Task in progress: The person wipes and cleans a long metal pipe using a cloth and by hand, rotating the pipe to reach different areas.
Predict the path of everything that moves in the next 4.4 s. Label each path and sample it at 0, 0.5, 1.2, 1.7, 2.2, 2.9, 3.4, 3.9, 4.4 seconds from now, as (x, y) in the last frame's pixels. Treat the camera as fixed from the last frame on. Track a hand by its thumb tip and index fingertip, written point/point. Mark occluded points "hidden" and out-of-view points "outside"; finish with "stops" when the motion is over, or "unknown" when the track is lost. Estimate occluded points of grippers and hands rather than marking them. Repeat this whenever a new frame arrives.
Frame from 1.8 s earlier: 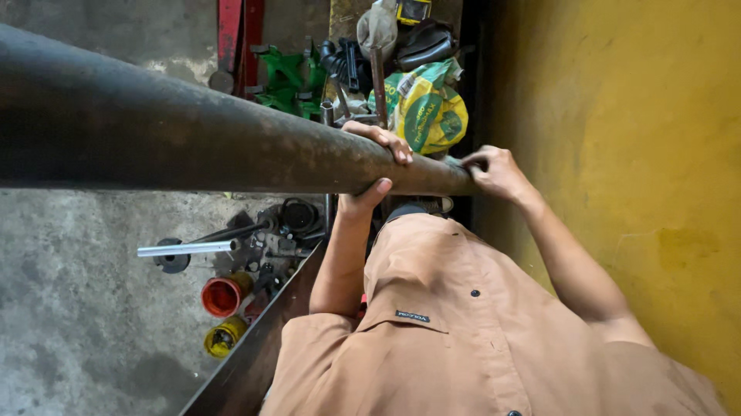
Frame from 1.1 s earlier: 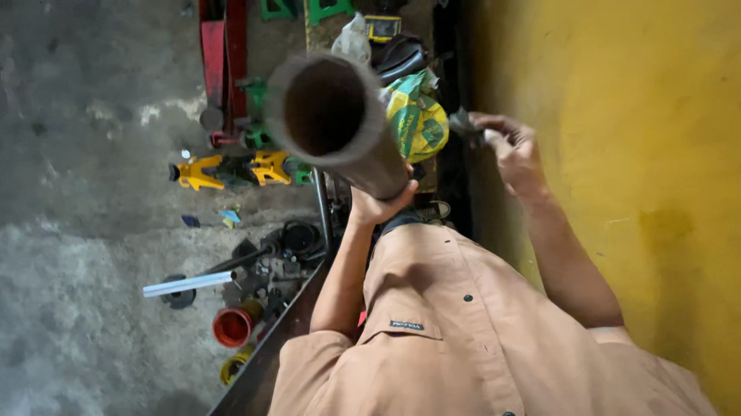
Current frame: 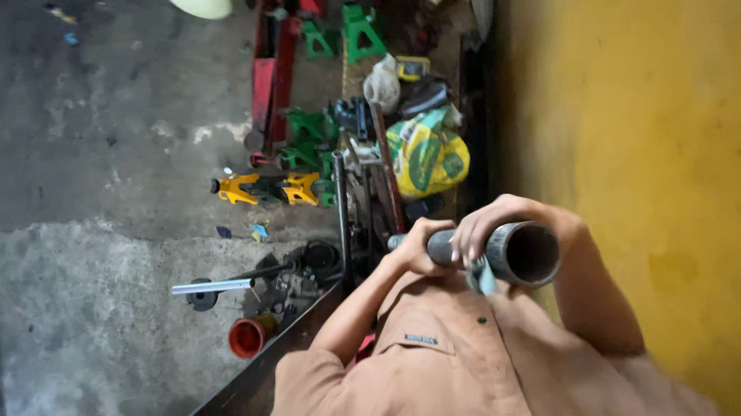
long dark metal pipe: (446, 246) (445, 234) (449, 239) (444, 238) (433, 221) (435, 212) (439, 222) (458, 236) (444, 234)
small grey-green abrasive cloth: (480, 275) (501, 187) (511, 203) (500, 220) (453, 225) (450, 185) (457, 166) (486, 196) (452, 202)
left hand: (452, 270)/(457, 236) (452, 254)/(445, 227) (451, 263)/(443, 238) (449, 258)/(440, 238) (443, 245)/(433, 225) (440, 236)/(428, 216) (444, 244)/(431, 223) (450, 262)/(444, 242) (444, 261)/(439, 240)
right hand: (517, 298)/(477, 259) (461, 240)/(534, 196) (516, 248)/(526, 217) (517, 237)/(521, 251) (477, 242)/(467, 237) (471, 188)/(455, 179) (466, 203)/(451, 186) (512, 187)/(495, 189) (474, 193)/(461, 191)

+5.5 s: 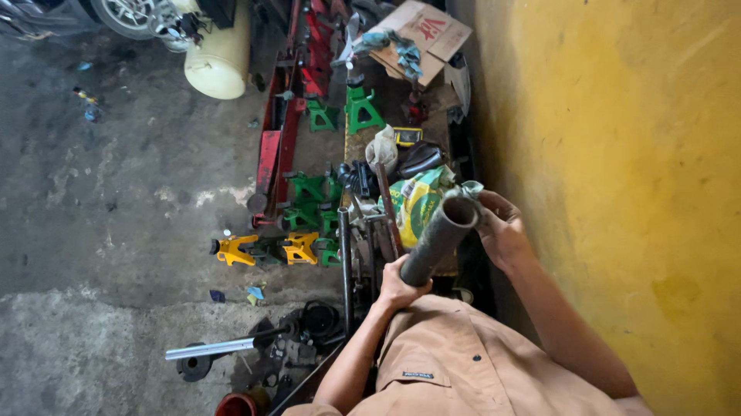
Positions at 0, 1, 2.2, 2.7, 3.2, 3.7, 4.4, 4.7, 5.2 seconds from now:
long dark metal pipe: (428, 254) (427, 252) (426, 261) (422, 254) (418, 251) (425, 251) (413, 247) (418, 247) (425, 245)
small grey-green abrasive cloth: (467, 191) (441, 191) (424, 240) (427, 206) hidden hidden (389, 240) (394, 232) (405, 211)
left hand: (431, 281)/(422, 262) (427, 281)/(420, 263) (427, 289)/(423, 262) (425, 282)/(418, 257) (424, 277)/(417, 256) (429, 280)/(422, 256) (435, 268)/(427, 255) (436, 273)/(432, 250) (438, 269)/(431, 245)
right hand: (482, 205)/(478, 195) (481, 203)/(451, 196) (479, 187)/(427, 220) (477, 230)/(458, 196) (466, 239)/(432, 224) (445, 259)/(425, 229) (425, 264)/(408, 236) (426, 264)/(432, 220) (460, 247)/(428, 202)

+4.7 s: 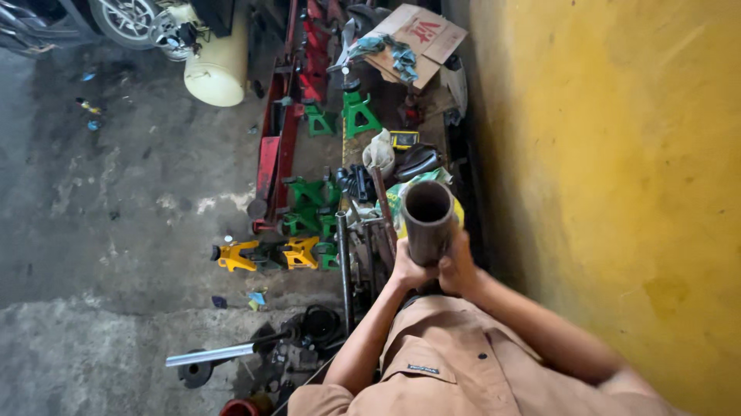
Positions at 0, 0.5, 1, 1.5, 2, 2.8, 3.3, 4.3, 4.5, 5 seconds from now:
long dark metal pipe: (426, 238) (433, 236) (435, 237) (436, 241) (436, 244) (435, 242) (434, 243) (437, 218) (429, 222) (456, 207)
small grey-green abrasive cloth: (402, 220) (414, 197) (413, 219) (476, 227) (472, 237) (466, 243) (471, 224) (483, 174) (461, 178) (453, 192)
left hand: (445, 264)/(440, 241) (446, 259)/(439, 236) (446, 259)/(439, 238) (445, 263)/(438, 242) (445, 267)/(438, 244) (444, 267)/(438, 246) (442, 269)/(435, 246) (451, 250)/(439, 233) (445, 250)/(434, 235) (456, 254)/(435, 235)
right hand: (435, 252)/(441, 209) (469, 231)/(437, 189) (476, 218)/(436, 216) (494, 226)/(449, 207) (465, 224)/(453, 219) (471, 221)/(456, 216) (469, 213)/(448, 208) (430, 230)/(476, 182) (427, 225)/(446, 184) (418, 239)/(453, 214)

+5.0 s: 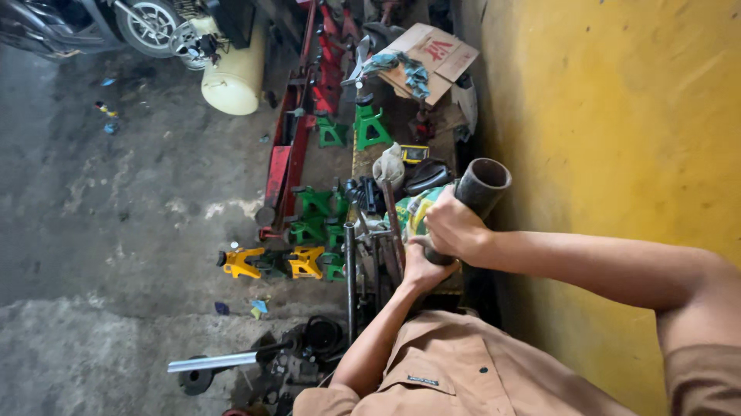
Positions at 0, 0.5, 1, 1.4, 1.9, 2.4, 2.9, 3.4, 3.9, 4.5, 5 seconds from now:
long dark metal pipe: (457, 214) (430, 219) (443, 221) (433, 262) (433, 230) (442, 240) (438, 222) (406, 261) (444, 198) (438, 220) (441, 220)
small grey-green abrasive cloth: (453, 196) (445, 209) hidden hidden hidden hidden hidden hidden hidden hidden hidden
left hand: (458, 261)/(437, 242) (437, 249)/(430, 233) (452, 260)/(437, 249) (428, 313)/(445, 210) (469, 232)/(453, 218) (477, 252)/(461, 214) (479, 229)/(458, 189) (398, 318)/(388, 233) (447, 274)/(439, 250) (436, 279)/(432, 249) (436, 289)/(434, 257)
right hand: (419, 244)/(453, 219) (418, 257)/(433, 209) (416, 242)/(428, 230) (434, 290)/(423, 247) (427, 273)/(445, 236) (436, 265)/(441, 241) (416, 268)/(421, 246) (431, 245)/(416, 228) (432, 243)/(414, 239) (442, 210)/(437, 209) (448, 206)/(437, 189)

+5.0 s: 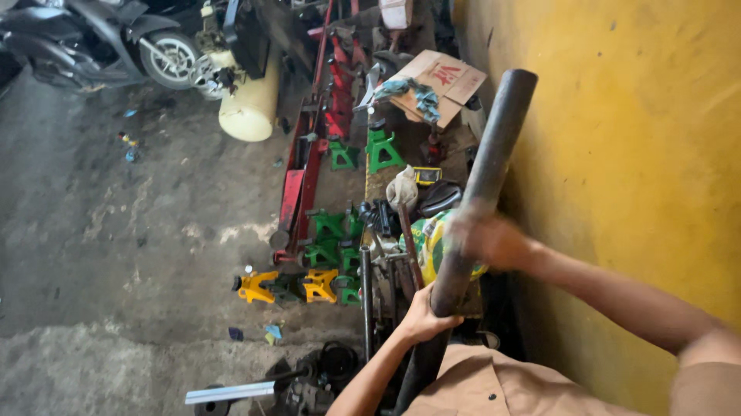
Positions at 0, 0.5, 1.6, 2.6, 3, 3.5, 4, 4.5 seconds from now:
long dark metal pipe: (461, 248) (467, 255) (476, 252) (490, 285) (506, 275) (499, 282) (488, 292) (488, 302)
small grey-green abrasive cloth: hidden hidden (508, 227) (499, 243) (501, 253) (524, 218) (534, 185) (541, 197)
left hand: (459, 321)/(455, 287) (459, 328)/(459, 290) (463, 327)/(460, 291) (442, 354)/(448, 329) (463, 344)/(469, 326) (460, 346)/(457, 318) (456, 354)/(449, 335) (459, 360)/(451, 340)
right hand: (468, 234)/(455, 217) (479, 254)/(462, 222) (544, 202)/(490, 198) (559, 242)/(509, 243) (575, 252)/(515, 243) (586, 214)/(552, 197) (544, 205)/(561, 193) (588, 191)/(586, 218)

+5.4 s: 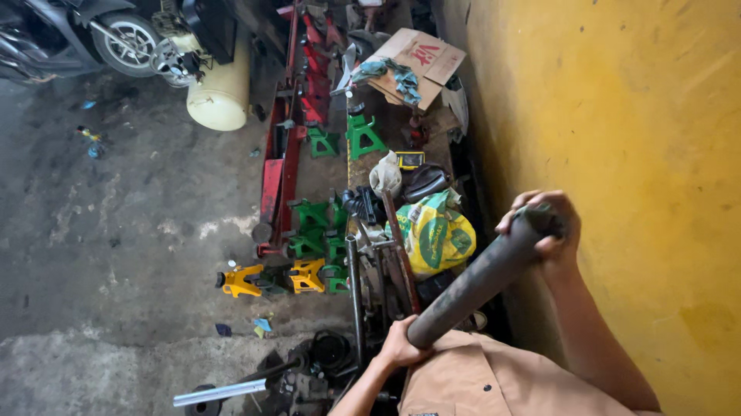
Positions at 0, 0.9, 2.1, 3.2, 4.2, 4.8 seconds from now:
long dark metal pipe: (463, 295) (435, 328) (444, 332) (422, 323) (386, 270) (396, 278)
small grey-green abrasive cloth: (537, 216) (484, 355) (470, 328) (491, 328) (569, 390) (556, 386)
left hand: (433, 348)/(427, 323) (440, 343)/(425, 306) (460, 342)/(445, 319) (437, 331)/(420, 316) (398, 272)/(382, 278) (424, 303)/(396, 299)
right hand: (541, 245)/(532, 208) (442, 368)/(479, 347) (445, 323)/(465, 326) (478, 334)/(477, 332) (550, 381)/(551, 383) (534, 374)/(536, 377)

